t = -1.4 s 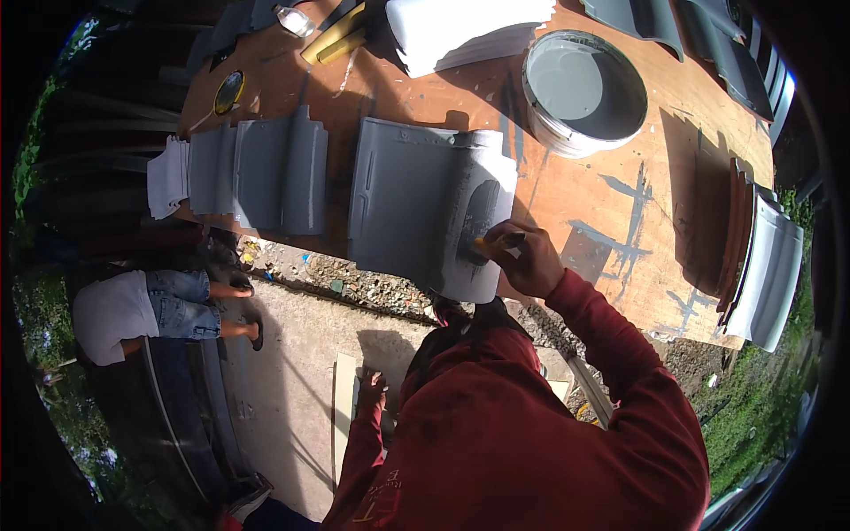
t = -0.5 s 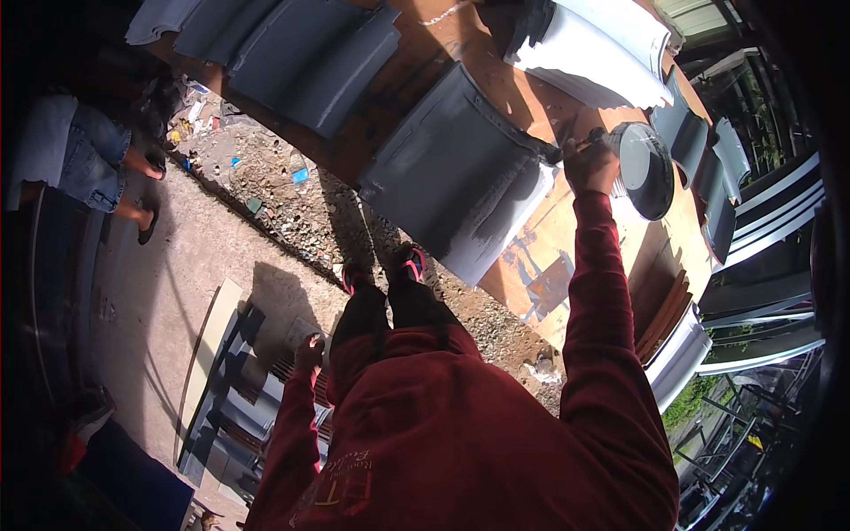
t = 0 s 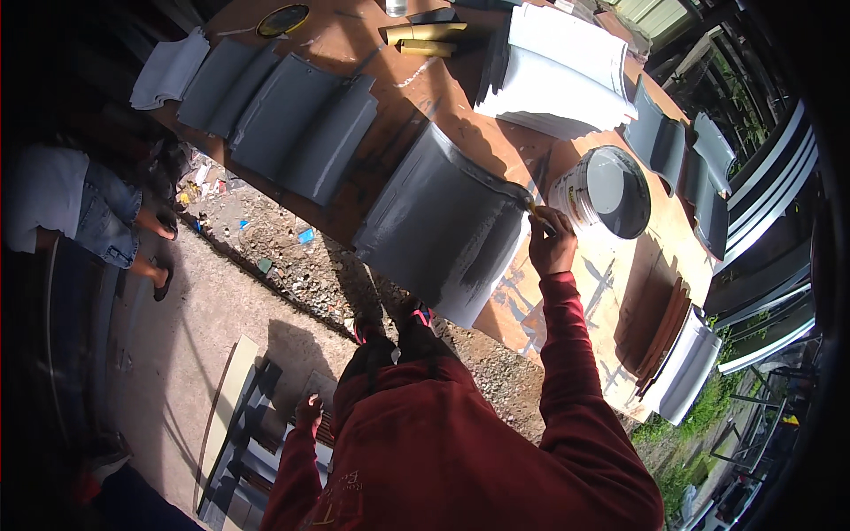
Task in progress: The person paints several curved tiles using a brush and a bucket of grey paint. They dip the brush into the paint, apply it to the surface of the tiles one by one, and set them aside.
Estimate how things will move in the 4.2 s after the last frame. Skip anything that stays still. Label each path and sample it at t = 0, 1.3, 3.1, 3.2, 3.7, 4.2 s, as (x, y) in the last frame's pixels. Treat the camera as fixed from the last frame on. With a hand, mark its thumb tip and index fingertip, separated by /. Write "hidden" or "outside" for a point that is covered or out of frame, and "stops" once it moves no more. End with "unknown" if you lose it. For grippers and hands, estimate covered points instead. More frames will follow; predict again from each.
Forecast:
yellow and black paintbrush: (537, 212) (506, 191) (536, 224) (515, 257) (551, 250) (551, 251)
left hand: (320, 397)/(319, 391) (335, 394)/(332, 388) (320, 379)/(321, 369) (317, 376)/(315, 362) (324, 357)/(323, 346) (318, 361)/(314, 353)
right hand: (536, 217)/(538, 212) (506, 188)/(511, 190) (534, 232)/(540, 228) (514, 263)/(518, 256) (548, 255)/(552, 250) (549, 253)/(554, 247)

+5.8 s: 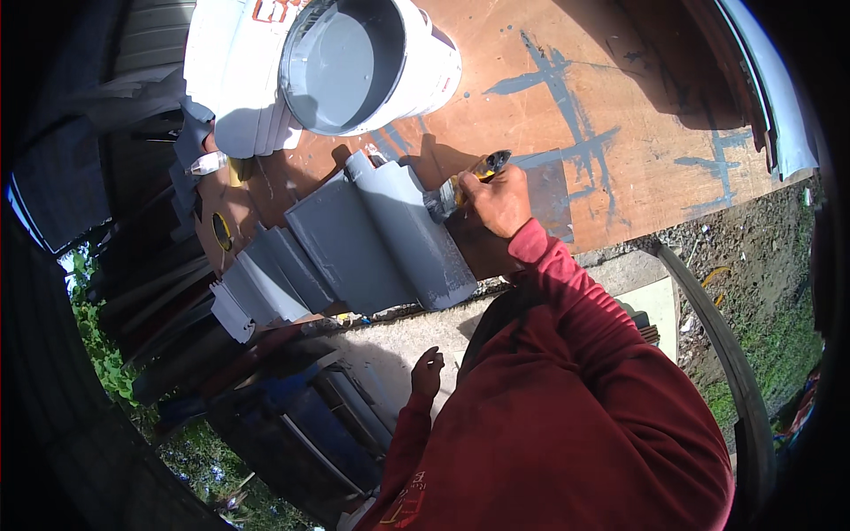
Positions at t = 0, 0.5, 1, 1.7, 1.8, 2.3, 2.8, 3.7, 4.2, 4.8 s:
yellow and black paintbrush: (466, 185) (488, 270) (467, 182) (519, 312) (524, 295) (479, 321) (513, 306) (472, 323) (414, 321) (396, 333)
left hand: (441, 355)/(438, 348) (450, 356)/(447, 349) (449, 353)/(448, 346) (459, 365)/(456, 356) (464, 370)/(462, 362) (465, 390)/(464, 383) (456, 388)/(455, 380) (471, 379)/(469, 370) (487, 381)/(485, 376) (490, 374)/(487, 367)
right hand: (463, 169)/(467, 180) (484, 255)/(492, 267) (465, 181)/(468, 188) (514, 301)/(518, 305) (511, 291)/(515, 296) (475, 322)/(478, 317) (511, 310)/(515, 306) (461, 325)/(467, 325) (426, 328)/(413, 319) (407, 338)/(402, 332)

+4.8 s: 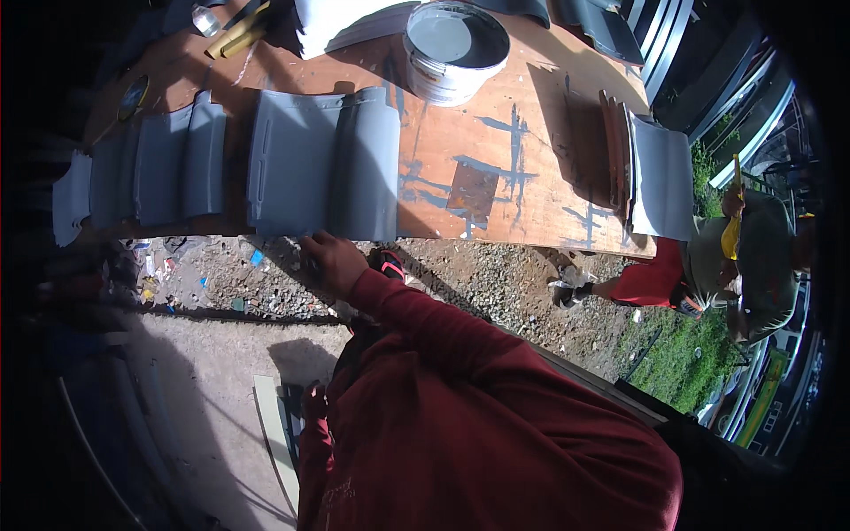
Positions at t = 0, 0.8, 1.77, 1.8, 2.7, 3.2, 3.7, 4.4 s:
yellow and black paintbrush: (305, 250) (331, 245) (415, 160) (417, 140) (411, 169) (327, 67) (342, 75) (302, 85)
left hand: (321, 384)/(317, 377) (323, 403)/(323, 398) (287, 365)/(282, 358) (288, 362)/(283, 356) (278, 346)/(272, 340) (303, 349)/(299, 344) (319, 370)/(319, 367) (297, 356)/(294, 351)
right hand: (314, 260)/(314, 250) (334, 247)/(336, 242) (417, 174)/(416, 165) (419, 151)/(419, 144) (416, 177)/(418, 168) (345, 71)/(351, 68) (336, 61)/(343, 59) (302, 80)/(311, 78)

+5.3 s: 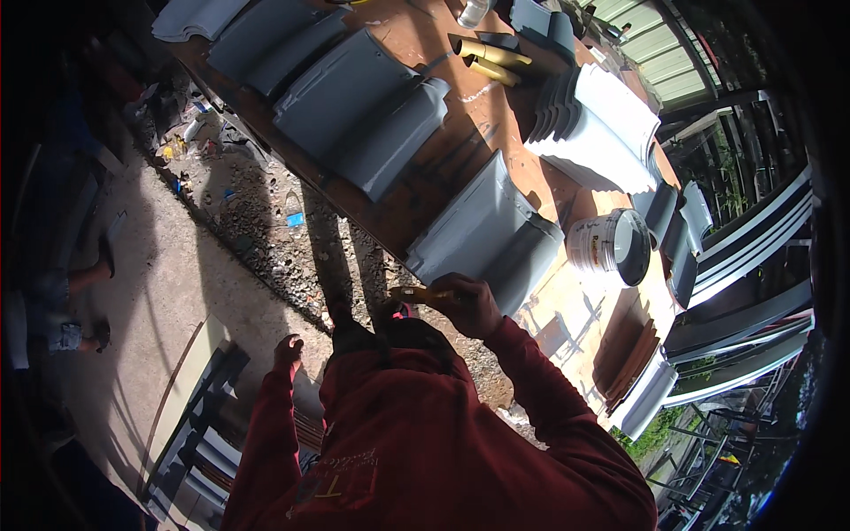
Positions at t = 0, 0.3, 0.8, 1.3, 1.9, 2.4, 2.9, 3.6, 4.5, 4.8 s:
yellow and black paintbrush: (425, 295) (535, 200) (552, 227) (527, 265) (525, 294) (577, 318) (561, 276) (539, 223) (643, 428) (644, 433)
grey painted curved roof tile: (486, 236) (486, 236) (486, 236) (486, 236) (486, 236) (486, 236) (490, 250) (475, 218) (467, 205) (467, 205)
white curved roof tile: (647, 396) (647, 396) (647, 396) (647, 396) (647, 396) (647, 396) (647, 396) (647, 396) (654, 396) (630, 387)
left hand: (302, 340)/(299, 335) (299, 358)/(298, 355) (301, 339)/(301, 334) (293, 337)/(294, 329) (308, 322)/(309, 318) (359, 260)/(372, 265) (379, 246)/(384, 253) (354, 197)/(362, 207) (523, 338)/(517, 330) (608, 388)/(608, 380)
right hand: (438, 297)/(439, 285) (531, 206)/(531, 201) (538, 233)/(543, 225) (522, 278)/(525, 265) (519, 296)/(525, 292) (584, 299)/(572, 302) (558, 257)/(560, 251) (533, 216)/(542, 204) (644, 424)/(643, 425) (647, 425)/(644, 425)

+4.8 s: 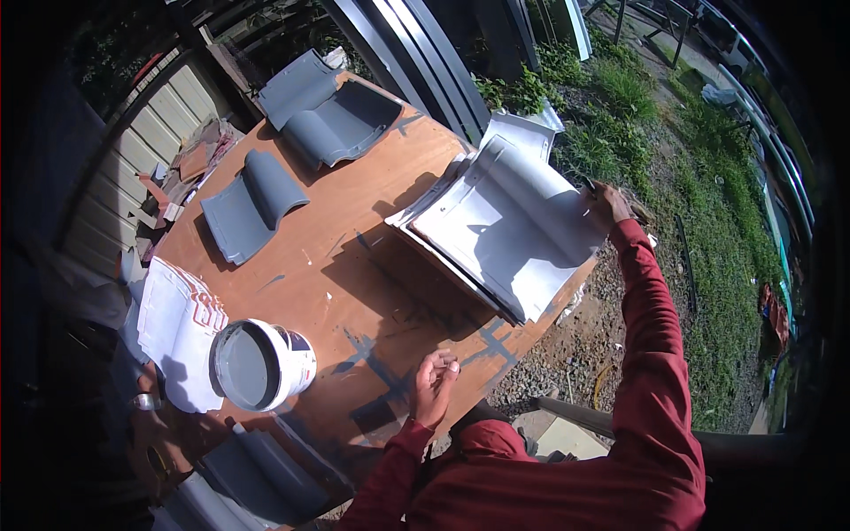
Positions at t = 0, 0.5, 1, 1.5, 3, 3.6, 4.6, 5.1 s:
yellow and black paintbrush: (594, 194) (570, 176) (601, 145) (506, 256) (450, 394) (315, 338) (399, 279) (431, 330)
white curved roof tile: (507, 226) (504, 229) (534, 217) (514, 248) (383, 431) (343, 439) (341, 429) (363, 425)
left hand: (449, 366)/(445, 353) (480, 280)/(449, 283) (489, 276)/(450, 280) (483, 257)/(479, 255) (364, 478)/(360, 478) (286, 454)/(280, 440) (292, 403)/(271, 387) (292, 421)/(286, 420)
right hand: (579, 190)/(580, 191) (560, 180)/(566, 192) (596, 149)/(588, 150) (485, 265)/(493, 253) (425, 393)/(435, 394) (282, 320)/(290, 326) (376, 253)/(380, 251) (453, 289)/(432, 309)

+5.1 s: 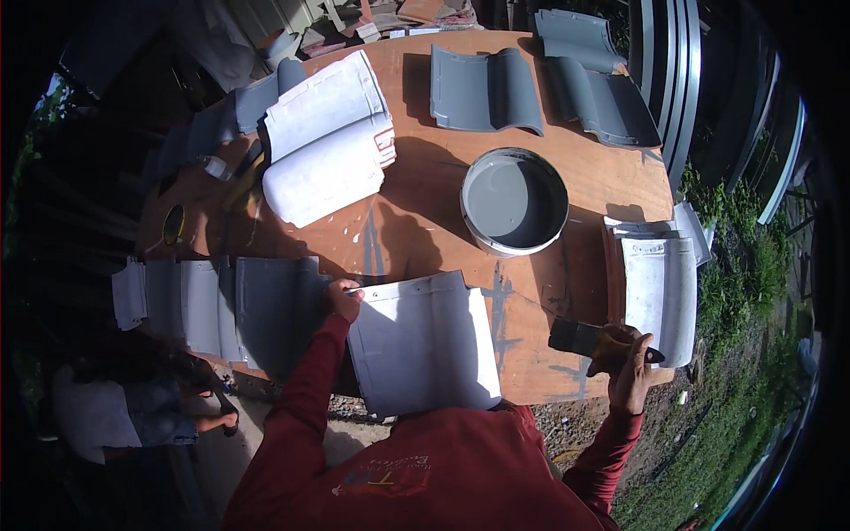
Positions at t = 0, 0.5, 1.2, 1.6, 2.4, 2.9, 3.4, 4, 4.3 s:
yellow and black paintbrush: (604, 344) (601, 221) (519, 199) (542, 195) (381, 256) (404, 268) (394, 278) (373, 270) (371, 346)
white curved roof tile: (422, 345) (428, 315) (423, 318) (418, 327) stops
left hand: (361, 291)/(356, 285) (383, 241)/(374, 230) (368, 331)/(350, 331) (370, 359)/(350, 350) (328, 448)/(322, 443) (336, 444)/(332, 439) (328, 451)/(323, 444) (364, 472)/(357, 464) (378, 475)/(374, 470)
right hand: (652, 335)/(614, 328) (592, 221)/(592, 213) (516, 210)/(515, 201) (537, 192)/(533, 194) (372, 258)/(380, 252) (405, 263)/(410, 256) (397, 281)/(390, 268) (376, 276)/(367, 264) (376, 359)/(364, 352)

